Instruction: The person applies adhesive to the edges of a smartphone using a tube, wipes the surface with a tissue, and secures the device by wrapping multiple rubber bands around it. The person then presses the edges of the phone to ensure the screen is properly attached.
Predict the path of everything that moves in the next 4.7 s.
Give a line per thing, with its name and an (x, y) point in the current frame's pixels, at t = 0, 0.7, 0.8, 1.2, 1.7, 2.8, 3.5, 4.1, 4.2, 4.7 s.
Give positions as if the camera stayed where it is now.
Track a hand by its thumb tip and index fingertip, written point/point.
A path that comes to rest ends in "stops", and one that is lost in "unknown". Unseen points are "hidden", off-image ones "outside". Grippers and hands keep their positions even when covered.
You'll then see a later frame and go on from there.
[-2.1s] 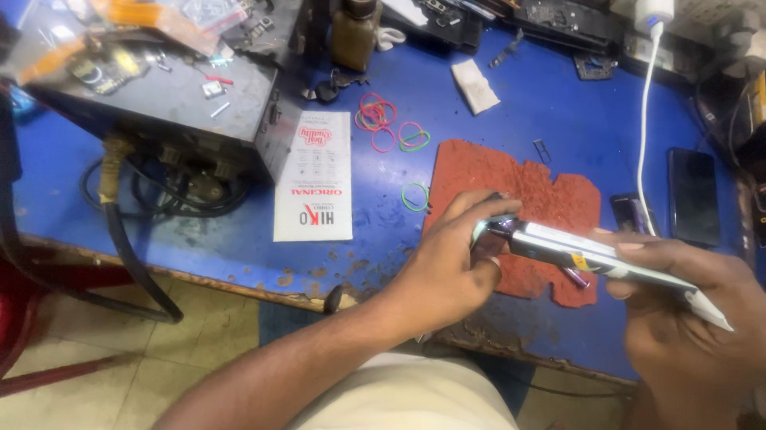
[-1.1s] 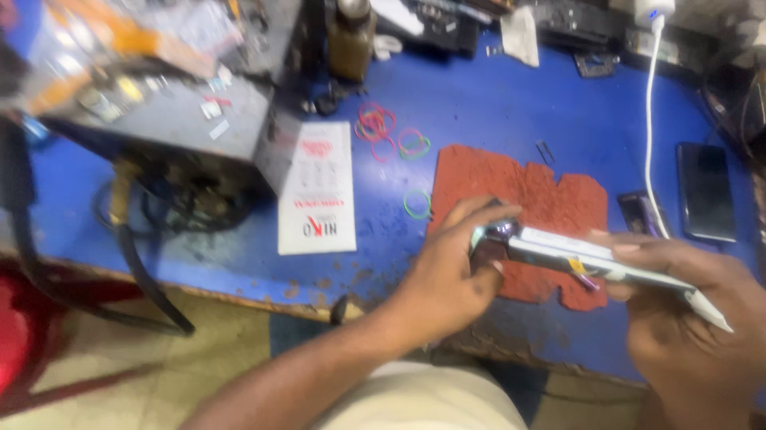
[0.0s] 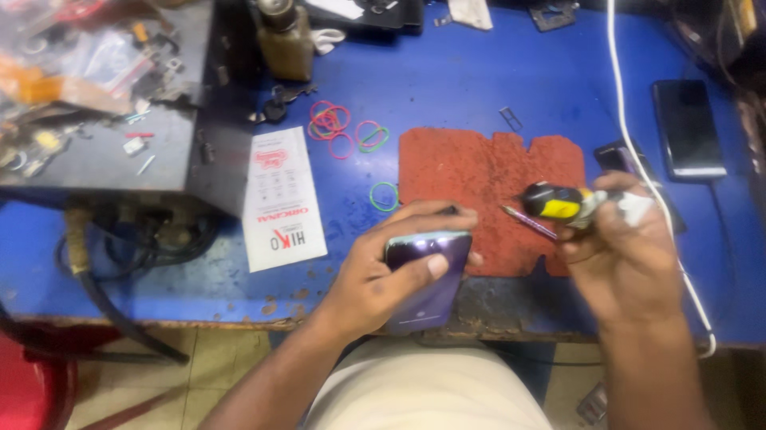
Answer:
mint-green smartphone: (427, 279) (445, 278) (445, 278) (447, 280) (448, 281) (428, 277) (406, 270) (419, 268) (425, 271) (427, 288)
black glue tube with yellow label: (580, 205) (564, 208) (563, 209) (561, 211) (560, 211) (590, 171) (504, 180) stops
white tissue: (469, 13) (469, 13) (469, 13) (469, 13) (469, 13) (469, 13) (460, 1) (543, 160) (491, 202) (413, 227)
left hand: (442, 267)/(464, 225) (464, 274)/(488, 236) (465, 275)/(489, 236) (466, 277)/(490, 237) (469, 278)/(490, 238) (448, 246)/(461, 212) (420, 237)/(439, 202) (435, 231)/(456, 200) (441, 233)/(462, 203) (444, 239)/(460, 220)
right hand: (611, 204)/(605, 195) (588, 214)/(577, 199) (587, 214)/(577, 202) (587, 213)/(576, 204) (590, 215)/(583, 205) (602, 170)/(615, 158) (479, 9)/outside (594, 146)/(609, 137) (539, 195)/(549, 184) (440, 249)/(424, 218)

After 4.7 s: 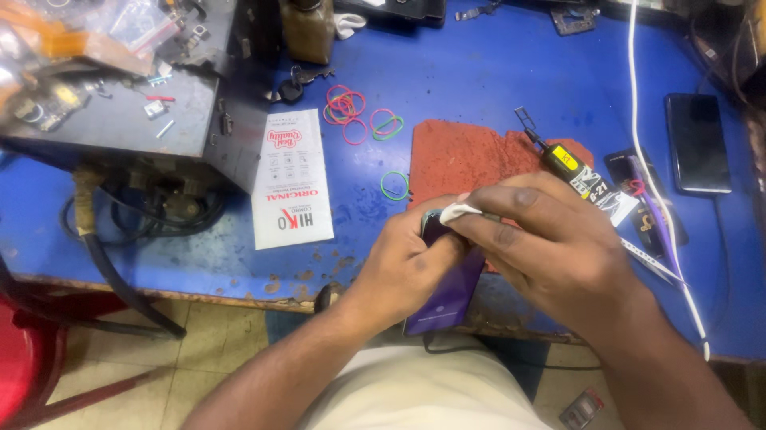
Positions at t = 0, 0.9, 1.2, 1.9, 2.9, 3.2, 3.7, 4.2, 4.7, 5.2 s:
mint-green smartphone: (448, 282) (444, 283) (443, 287) (436, 295) (436, 293) (438, 283) (440, 280) (393, 280) (368, 275) (362, 279)
white tissue: (458, 213) (449, 212) (428, 227) (413, 218) (436, 226) (468, 223) (541, 166) (454, 214) stops
red rubber band: (383, 121) (383, 121) (383, 121) (383, 121) (383, 121) (383, 121) (383, 121) (383, 121) (393, 120) (404, 118)
green rubber band: (388, 127) (388, 127) (388, 127) (388, 127) (388, 127) (388, 127) (388, 127) (388, 127) (388, 127) (383, 155)
left hand: (468, 233)/(484, 216) (472, 238)/(485, 226) (469, 241)/(484, 227) (461, 249)/(471, 245) (462, 252)/(474, 246) (466, 252)/(484, 226) (460, 262)/(484, 227) (399, 246)/(420, 217) (371, 240)/(390, 209) (364, 240)/(386, 209)
right hand: (468, 242)/(458, 209) (470, 230)/(459, 207) (463, 242)/(444, 223) (450, 232)/(429, 212) (463, 233)/(461, 226) (498, 217)/(499, 218) (551, 177)/(555, 168) (439, 149)/(440, 133) (399, 139)/(398, 128) (398, 137)/(399, 128)

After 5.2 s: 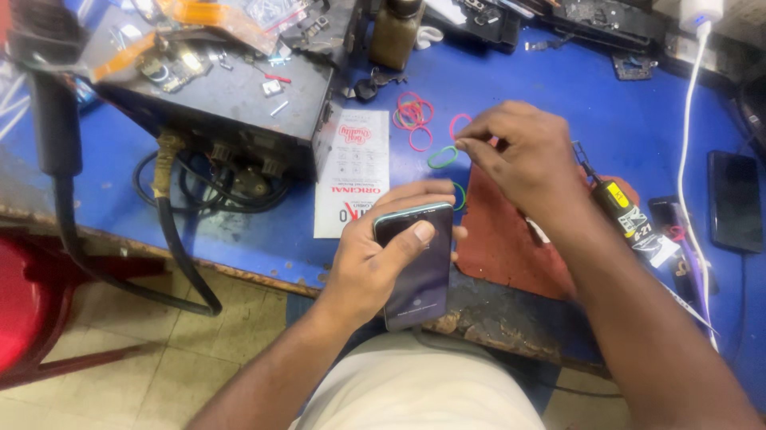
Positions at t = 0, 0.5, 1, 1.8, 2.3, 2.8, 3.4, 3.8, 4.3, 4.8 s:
mint-green smartphone: (418, 268) (431, 274) (431, 222) (470, 272) (461, 218) (471, 174) (507, 233) (509, 272) (481, 231) (463, 213)
red rubber band: (460, 127) (505, 211) (455, 249) (578, 219) (482, 224) (518, 229) (519, 243) (575, 243) (494, 229) (482, 217)
left hand: (427, 230)/(448, 205) (454, 242)/(473, 216) (432, 178)/(427, 134) (489, 244)/(484, 220) (468, 173)/(439, 166) (427, 97)/(431, 73) (525, 195)/(516, 153) (539, 258)/(547, 218) (497, 186)/(497, 146) (465, 156)/(460, 116)
right hand: (458, 142)/(461, 134) (539, 204)/(528, 216) (429, 302)/(455, 253) (550, 246)/(562, 190) (511, 311)/(517, 314) (688, 409)/outside (548, 308)/(528, 244) (559, 264)/(548, 216) (509, 283)/(531, 275) (517, 300)/(529, 301)

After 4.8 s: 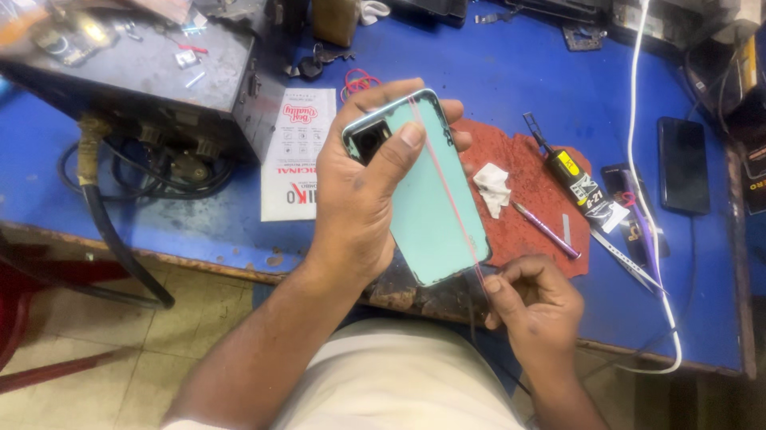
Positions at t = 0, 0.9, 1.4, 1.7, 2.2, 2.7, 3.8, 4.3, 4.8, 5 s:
mint-green smartphone: (421, 191) (414, 186) (411, 184) (413, 187) (430, 214) (430, 215) (418, 236) (414, 229) (375, 205) (411, 208)
red rubber band: (450, 197) (448, 200) (443, 198) (436, 189) (440, 220) (431, 232) (497, 251) (483, 256) (447, 225) (344, 207)
black charging cable: (470, 299) (470, 299) (470, 299) (470, 299) (470, 299) (470, 299) (470, 299) (549, 268) (591, 234) (563, 212)
left hand: (418, 130)/(413, 91) (395, 119)/(391, 79) (389, 116)/(387, 78) (387, 121)/(385, 81) (412, 165)/(406, 101) (435, 224)/(408, 117) (450, 254)/(469, 211) (446, 244)/(472, 196) (420, 213)/(443, 165) (447, 215)/(465, 171)
right hand: (491, 279)/(502, 280) (499, 312)/(521, 332) (507, 324)/(531, 347) (489, 301)/(497, 289) (459, 289)/(479, 263) (481, 275)/(469, 270) (503, 282)/(493, 264) (499, 267)/(517, 244) (595, 234)/(589, 217) (536, 238)/(541, 215)

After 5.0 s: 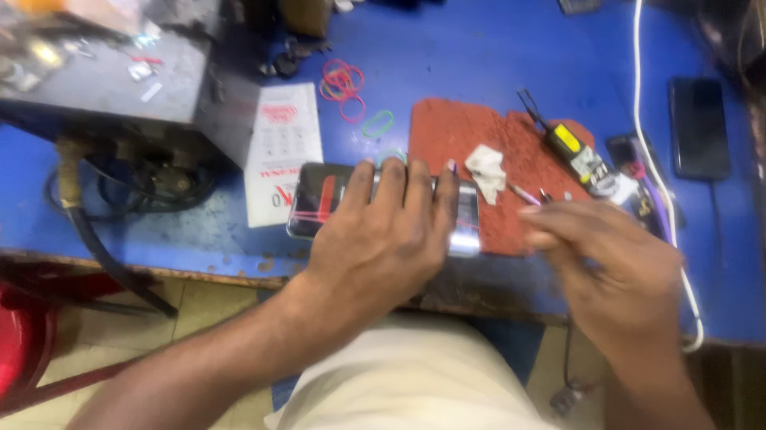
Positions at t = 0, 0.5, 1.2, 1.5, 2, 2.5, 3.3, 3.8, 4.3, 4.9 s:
mint-green smartphone: (383, 210) (381, 218) (381, 221) (385, 225) (379, 225) (374, 226) (433, 294) (430, 276) (419, 263) (416, 240)
red rubber band: (311, 217) (317, 222) (322, 226) (325, 229) (471, 229) (457, 244) (475, 291) (468, 279) (448, 245) (444, 239)
left hand: (422, 213)/(436, 165) (418, 222)/(424, 179) (420, 225)/(425, 180) (423, 229)/(428, 185) (404, 229)/(422, 179) (379, 230)/(402, 188) (421, 320)/(426, 306) (429, 304)/(434, 301) (435, 287)/(439, 286) (429, 268)/(431, 259)
right hand: (523, 229)/(524, 203) (450, 241)/(463, 227) (457, 249)/(462, 240) (457, 243)/(471, 232) (521, 227)/(506, 232) (524, 254)/(533, 273) (473, 325)/(510, 325) (462, 320)/(507, 297) (471, 309)/(480, 277) (457, 285)/(452, 271)

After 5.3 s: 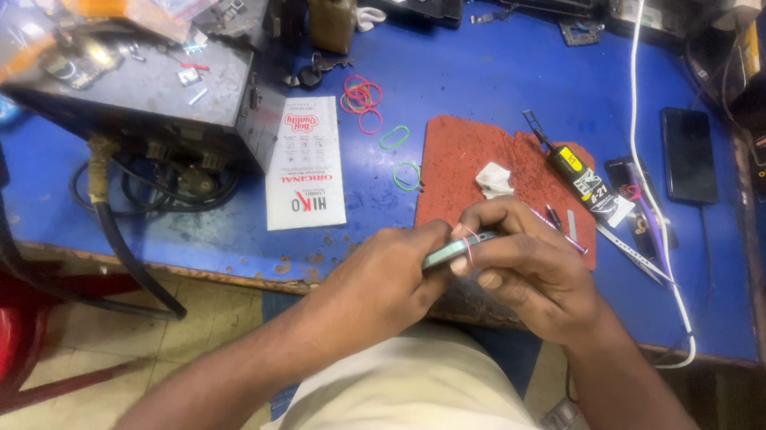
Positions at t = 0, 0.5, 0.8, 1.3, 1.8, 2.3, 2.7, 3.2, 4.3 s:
mint-green smartphone: (452, 250) (454, 242) (453, 244) (459, 253) (444, 239) (441, 274) (452, 273) (455, 280) (455, 259)
red rubber band: (468, 250) (456, 256) (465, 256) (496, 264) (500, 239) (487, 236) (481, 230) (506, 260) (495, 250)
left hand: (448, 273)/(442, 257) (450, 262)/(445, 244) (439, 260)/(436, 239) (429, 269)/(431, 257) (410, 262)/(418, 244) (441, 299)/(438, 302) (457, 300)/(453, 299) (452, 304)/(450, 289) (428, 277)/(452, 237)
right hand: (481, 285)/(466, 266) (478, 273)/(474, 261) (494, 272)/(492, 267) (531, 268)/(545, 273) (546, 231)/(562, 244) (484, 260)/(523, 225) (510, 252)/(481, 198) (584, 274)/(544, 266) (536, 277)/(485, 237)

